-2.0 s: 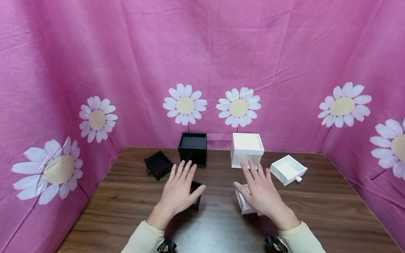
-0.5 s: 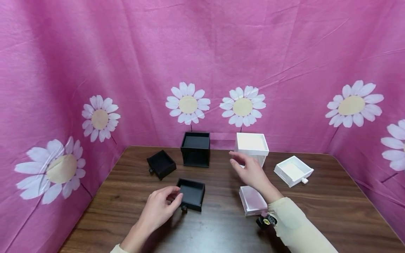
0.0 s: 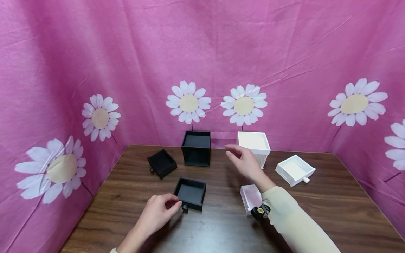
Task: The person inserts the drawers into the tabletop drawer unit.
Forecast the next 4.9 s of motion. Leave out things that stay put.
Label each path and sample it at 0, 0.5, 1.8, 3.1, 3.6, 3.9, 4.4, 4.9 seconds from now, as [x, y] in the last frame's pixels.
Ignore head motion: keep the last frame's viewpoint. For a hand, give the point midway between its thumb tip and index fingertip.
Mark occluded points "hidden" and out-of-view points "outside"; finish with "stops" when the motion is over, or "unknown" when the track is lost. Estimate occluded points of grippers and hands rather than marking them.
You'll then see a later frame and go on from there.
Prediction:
black drawer with knob: [190, 194] [190, 194] [189, 193] [190, 182] [190, 179] [191, 175] [193, 172] [193, 169]
left hand: [184, 206] [185, 211] [190, 211] [189, 195] [191, 191] [193, 188] [195, 184] [195, 179]
right hand: [230, 150] [224, 144] [213, 137] stops

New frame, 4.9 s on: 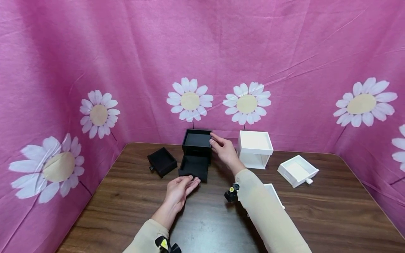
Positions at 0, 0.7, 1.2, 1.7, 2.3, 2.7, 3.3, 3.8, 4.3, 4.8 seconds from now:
black drawer with knob: [194, 169] [196, 168] [195, 168] [195, 167] [197, 165] [197, 163] stops
left hand: [196, 179] [198, 179] [197, 179] [198, 176] [200, 173] [200, 169] [201, 164] [199, 166] [191, 169] [171, 170]

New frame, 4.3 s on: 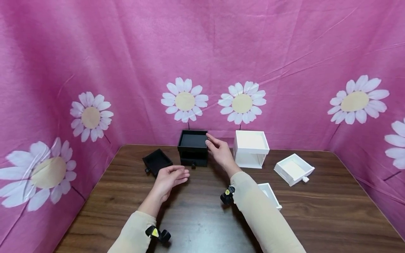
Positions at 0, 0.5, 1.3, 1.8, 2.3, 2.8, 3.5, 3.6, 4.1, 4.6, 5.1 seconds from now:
black drawer with knob: [157, 162] [157, 162] [157, 162] [157, 162] [158, 164] [157, 164] [158, 169] [159, 169] [164, 169] [174, 169] [180, 168]
left hand: [187, 170] [167, 172] [146, 178] [146, 175] [149, 173] [151, 174] [154, 180] [155, 181] [161, 183] [173, 183] [181, 182]

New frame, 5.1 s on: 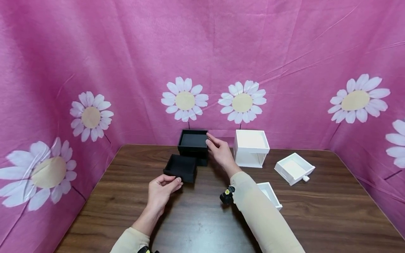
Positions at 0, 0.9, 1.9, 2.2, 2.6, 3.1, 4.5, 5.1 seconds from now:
black drawer with knob: [180, 168] [189, 165] [192, 163] [191, 162] [192, 159] [192, 157] stops
left hand: [181, 182] [191, 179] [196, 175] [196, 173] [195, 170] [195, 167] [197, 159] [193, 166]

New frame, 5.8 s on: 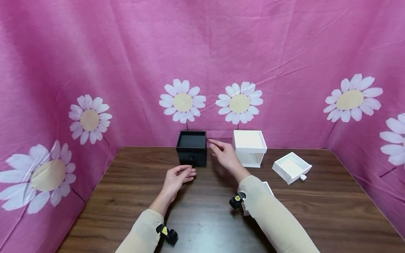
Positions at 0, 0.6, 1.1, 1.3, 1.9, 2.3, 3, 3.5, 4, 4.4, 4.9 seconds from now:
left hand: [195, 169] [201, 168] [209, 167] [213, 167] [221, 165] [226, 159] [232, 151] [233, 142] [236, 140] [238, 140] [241, 138]
right hand: [213, 142] [222, 147] [231, 152] [236, 153] [253, 159] [263, 168] [277, 183] [281, 195] [281, 207] [280, 215] [274, 218]

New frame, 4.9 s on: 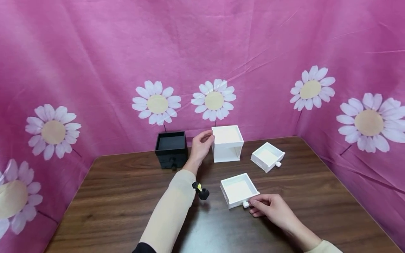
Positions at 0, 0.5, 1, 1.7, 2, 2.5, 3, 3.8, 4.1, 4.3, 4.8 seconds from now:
white drawer with knob: [239, 190] [238, 190] [239, 190] [238, 190] [238, 188] [238, 182] [237, 177] [233, 169] [232, 168] [231, 166] [230, 164]
right hand: [255, 206] [251, 208] [249, 208] [249, 208] [248, 206] [249, 200] [247, 193] [241, 183] [240, 181] [239, 180] [237, 177]

